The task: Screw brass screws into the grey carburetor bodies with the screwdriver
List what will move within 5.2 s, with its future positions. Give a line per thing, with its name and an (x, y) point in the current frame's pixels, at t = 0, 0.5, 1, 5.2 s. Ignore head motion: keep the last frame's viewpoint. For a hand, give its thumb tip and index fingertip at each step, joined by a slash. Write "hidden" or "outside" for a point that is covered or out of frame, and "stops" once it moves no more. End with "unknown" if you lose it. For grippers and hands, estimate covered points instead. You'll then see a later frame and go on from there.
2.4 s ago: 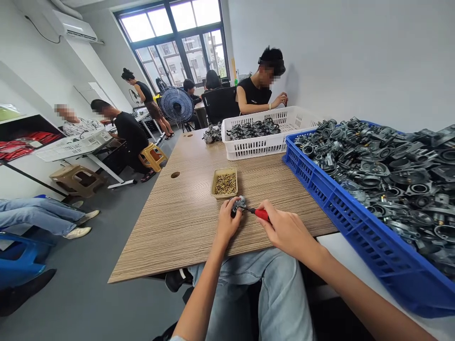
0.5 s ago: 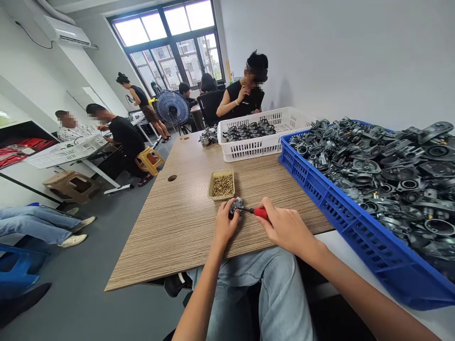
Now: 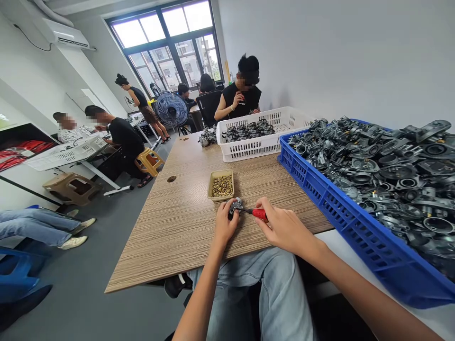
red-handled screwdriver: (256, 213) (258, 209) (256, 212) (268, 197)
right hand: (258, 217)/(258, 211) (257, 211)/(266, 209) (256, 214)/(261, 212) (195, 290)/(196, 285)

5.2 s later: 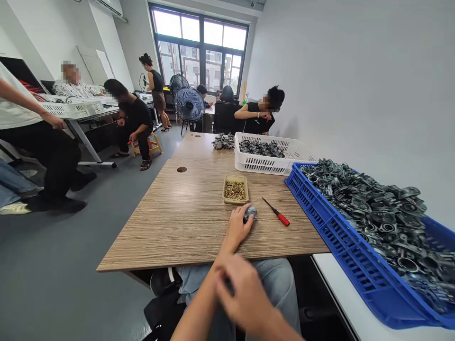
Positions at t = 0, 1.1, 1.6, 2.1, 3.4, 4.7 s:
grey carburetor body: (250, 213) (414, 244) outside hidden hidden hidden
grey carburetor body: hidden hidden hidden hidden (374, 175) (247, 212)
left hand: (250, 215)/(251, 204) (239, 206)/(239, 202) (244, 208)/(243, 205) (245, 209)/(243, 205) (249, 212)/(247, 208) (254, 218)/(248, 208)
right hand: (216, 280)/(215, 276) (377, 242)/(407, 225) unknown

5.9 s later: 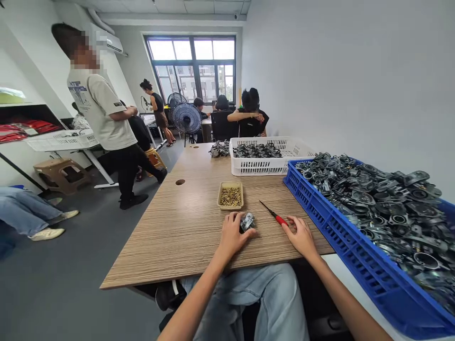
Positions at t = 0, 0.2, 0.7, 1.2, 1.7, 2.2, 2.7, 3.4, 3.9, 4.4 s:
left hand: (253, 228)/(246, 214) (239, 203)/(239, 202) (227, 198)/(229, 197) (228, 196)/(230, 199) (229, 194)/(230, 194) (224, 190)/(227, 191) (226, 188)/(227, 190) (223, 187)/(225, 186) (223, 187)/(225, 187) (230, 185)/(231, 186)

